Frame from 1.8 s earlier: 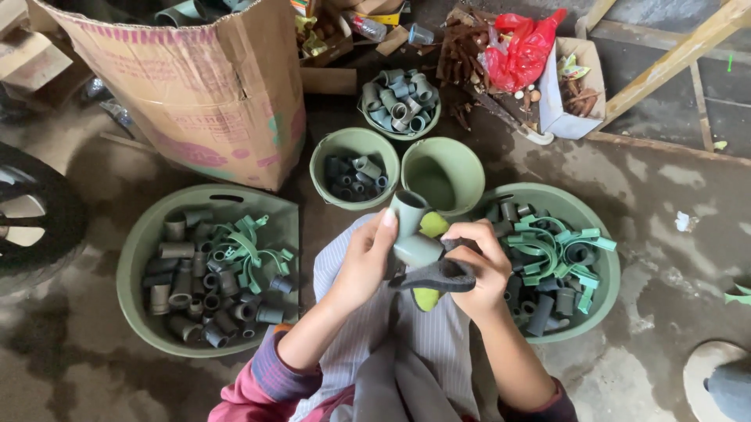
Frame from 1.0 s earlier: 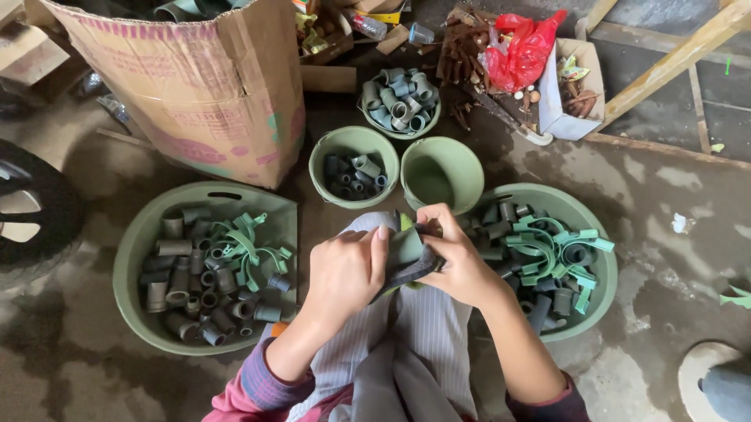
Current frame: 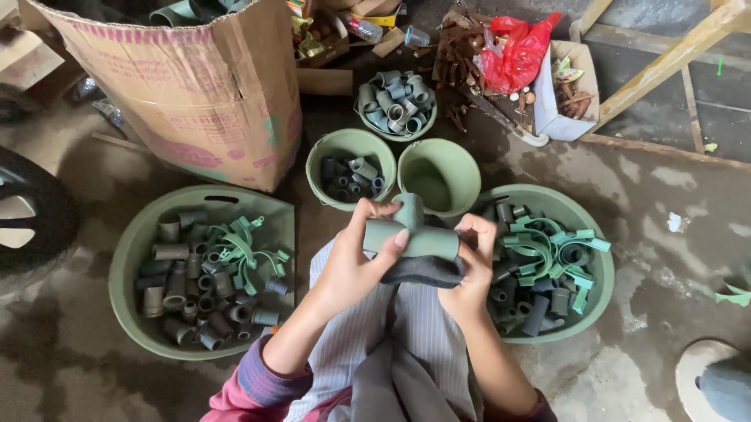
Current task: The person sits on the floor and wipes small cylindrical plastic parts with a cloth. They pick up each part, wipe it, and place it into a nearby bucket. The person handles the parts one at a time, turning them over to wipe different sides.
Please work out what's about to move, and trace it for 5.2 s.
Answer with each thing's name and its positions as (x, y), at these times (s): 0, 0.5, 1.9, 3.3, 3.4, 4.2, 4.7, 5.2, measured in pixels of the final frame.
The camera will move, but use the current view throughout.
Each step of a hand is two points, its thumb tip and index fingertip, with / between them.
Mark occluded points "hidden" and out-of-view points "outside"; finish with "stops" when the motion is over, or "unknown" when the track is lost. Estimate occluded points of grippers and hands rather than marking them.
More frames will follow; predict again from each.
gray-green plastic T pipe fitting: (411, 237) (407, 234) (398, 248) (364, 240) (370, 244) (404, 251) (413, 230) (410, 237)
gray and lime green cloth: (425, 268) (429, 258) (424, 276) (431, 252) (448, 246) (437, 267) (441, 255) (433, 269)
left hand: (404, 236)/(394, 214) (400, 261)/(413, 229) (385, 259)/(371, 196) (335, 229)/(386, 212) (324, 227)/(389, 211) (385, 223)/(393, 246) (414, 254)/(418, 236) (393, 236)/(392, 222)
right hand: (433, 246)/(435, 250) (426, 240)/(428, 236) (424, 260)/(441, 270) (448, 233)/(441, 220) (470, 223)/(464, 215) (442, 245)/(447, 266) (456, 228)/(452, 222) (439, 250)/(450, 263)

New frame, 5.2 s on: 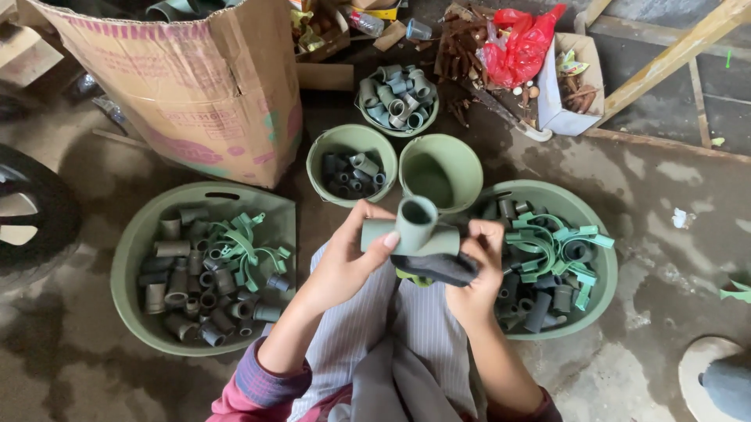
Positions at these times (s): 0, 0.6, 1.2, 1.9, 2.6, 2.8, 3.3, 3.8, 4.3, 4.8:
gray-green plastic T pipe fitting: (412, 236) (421, 251) (398, 238) (390, 238) (411, 239) (414, 237) (401, 218) (412, 230) (418, 234) (398, 219)
gray and lime green cloth: (434, 267) (453, 248) (409, 271) (486, 236) (447, 230) (454, 231) (440, 231) (423, 249) (436, 254) (409, 228)
left hand: (394, 235)/(393, 220) (409, 266)/(415, 242) (378, 221)/(382, 235) (380, 253)/(366, 221) (391, 247)/(393, 228) (396, 240)/(396, 223) (362, 223)/(371, 189) (402, 242)/(411, 192) (399, 224)/(409, 191) (377, 213)/(388, 185)
right hand: (441, 249)/(452, 262) (446, 230)/(436, 241) (430, 239)/(434, 257) (444, 217)/(440, 216) (454, 214)/(441, 231) (459, 208)/(442, 216) (432, 225)/(433, 219) (389, 251)/(406, 215) (444, 236)/(432, 231) (404, 242)/(402, 205)

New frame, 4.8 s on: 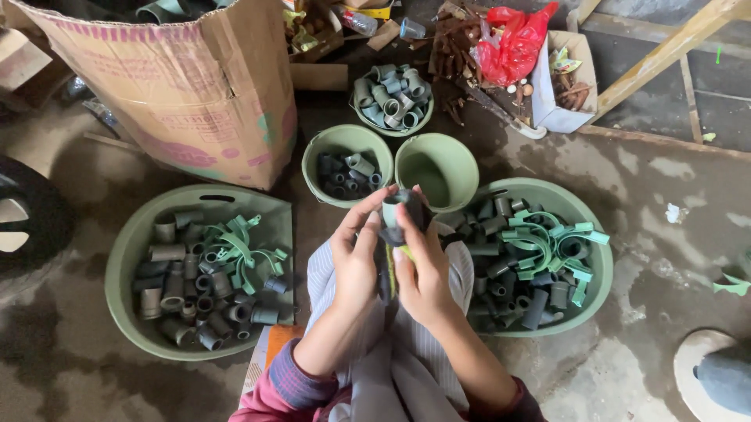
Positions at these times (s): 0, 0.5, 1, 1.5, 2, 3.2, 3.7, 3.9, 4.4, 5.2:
gray-green plastic T pipe fitting: (395, 220) (399, 232) (388, 226) (389, 220) (394, 208) (403, 230) (405, 241) (401, 248) (377, 212) (403, 216)
gray and lime green cloth: (407, 230) (420, 224) (407, 226) (406, 243) (409, 238) (457, 226) (440, 223) (435, 225) (408, 224) (426, 244)
left hand: (375, 215)/(385, 187) (381, 235)/(388, 204) (374, 236)/(360, 196) (364, 221)/(344, 192) (371, 211)/(336, 176) (396, 229)/(363, 190) (354, 210)/(384, 200) (377, 209)/(416, 220) (372, 219)/(366, 184) (395, 217)/(401, 190)
right hand: (402, 244)/(400, 207) (426, 229)/(445, 188) (388, 264)/(382, 235) (394, 270)/(379, 255) (395, 273)/(383, 259) (491, 263)/(487, 208) (461, 211)/(440, 206) (462, 211)/(442, 202) (398, 225)/(400, 210) (417, 246)/(436, 224)

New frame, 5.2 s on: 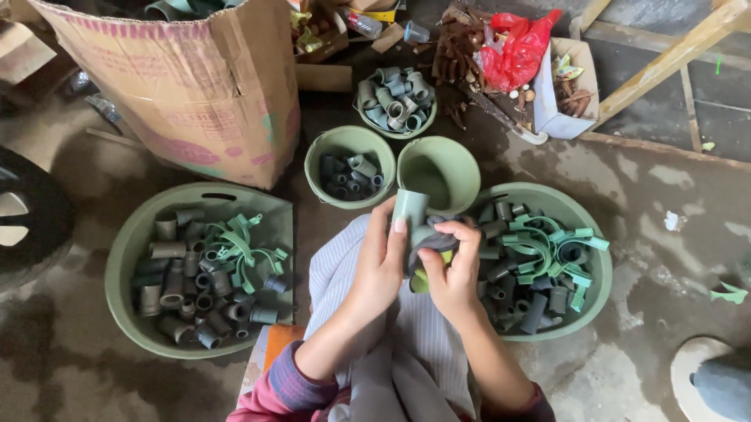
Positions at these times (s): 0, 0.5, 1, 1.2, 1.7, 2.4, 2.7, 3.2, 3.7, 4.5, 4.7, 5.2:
gray-green plastic T pipe fitting: (410, 219) (410, 238) (403, 235) (407, 259) (367, 210) (341, 150) (342, 151) (353, 181) (361, 175) stops
gray and lime green cloth: (431, 247) (430, 285) (459, 233) (422, 228) (420, 245) (391, 204) (375, 179) (370, 187) (332, 194) (231, 298) (230, 292) (225, 217)
left hand: (401, 220)/(406, 194) (416, 262)/(403, 208) (400, 238)/(393, 201) (405, 250)/(399, 227) (360, 210)/(360, 189) (334, 139)/(336, 146) (337, 139)/(334, 157) (352, 176)/(338, 188) (310, 190)/(314, 189) (182, 308)/(174, 305) (194, 296)/(175, 297) (186, 223)/(171, 215)
right hand: (421, 249)/(441, 228) (433, 228)/(422, 208) (475, 220)/(482, 191) (410, 238)/(396, 223) (438, 210)/(423, 198) (364, 183)/(361, 157) (356, 161)/(353, 143) (358, 166)/(359, 164) (315, 192)/(306, 177) (211, 300)/(200, 287) (210, 291)/(217, 273) (211, 202)/(213, 184)

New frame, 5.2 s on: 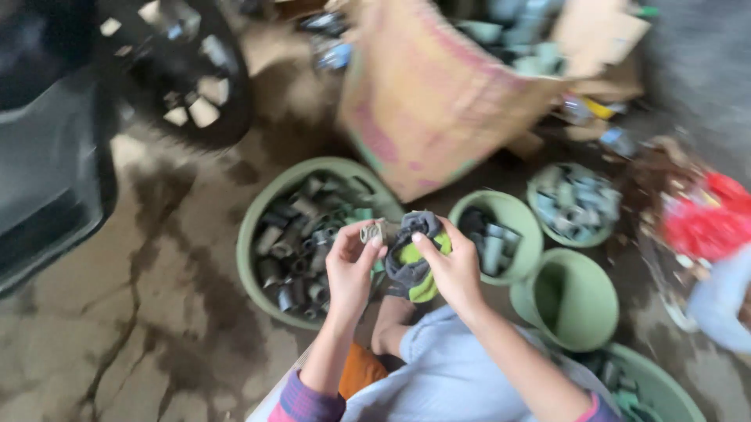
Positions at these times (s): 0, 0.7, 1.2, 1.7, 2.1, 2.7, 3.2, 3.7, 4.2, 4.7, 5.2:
gray and lime green cloth: (415, 256) outside outside outside outside outside outside outside outside outside outside
olive threaded pipe adapter: (375, 232) outside outside outside outside outside outside outside outside outside outside
left hand: (380, 239)/(372, 222) outside outside outside outside outside outside (591, 418)/(599, 404) outside outside/(630, 421) outside/(612, 393)
right hand: (416, 237)/(422, 218) outside outside outside outside outside outside outside outside outside outside

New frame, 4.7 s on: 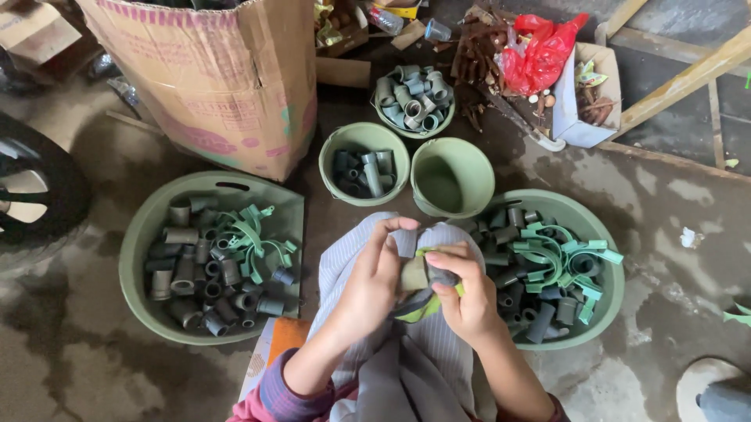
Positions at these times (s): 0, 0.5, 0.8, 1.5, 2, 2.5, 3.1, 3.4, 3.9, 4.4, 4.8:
gray and lime green cloth: (431, 285) (456, 266) (430, 262) (429, 284) (426, 274) (422, 292) (437, 279) (455, 255) (431, 261) (431, 281) (434, 278)
olive threaded pipe adapter: (412, 273) (420, 257) (410, 251) (417, 262) (406, 245) (412, 247) (388, 241) (407, 268) (409, 269) (410, 271) (427, 287)
left hand: (388, 245)/(416, 228) (409, 252)/(384, 215) (423, 260)/(411, 231) (420, 268)/(430, 249) (404, 254)/(402, 224) (409, 258)/(403, 227) (377, 255)/(377, 199) (371, 257)/(410, 223) (379, 248)/(402, 229) (380, 244)/(398, 229) (400, 262)/(423, 235)
right hand: (433, 278)/(426, 254) (500, 254)/(482, 228) (418, 277)/(420, 235) (433, 256)/(430, 236) (419, 260)/(428, 239) (438, 253)/(437, 225) (453, 256)/(451, 244) (456, 289)/(525, 231) (418, 277)/(438, 239) (430, 289)/(431, 264) (413, 312)/(442, 299)

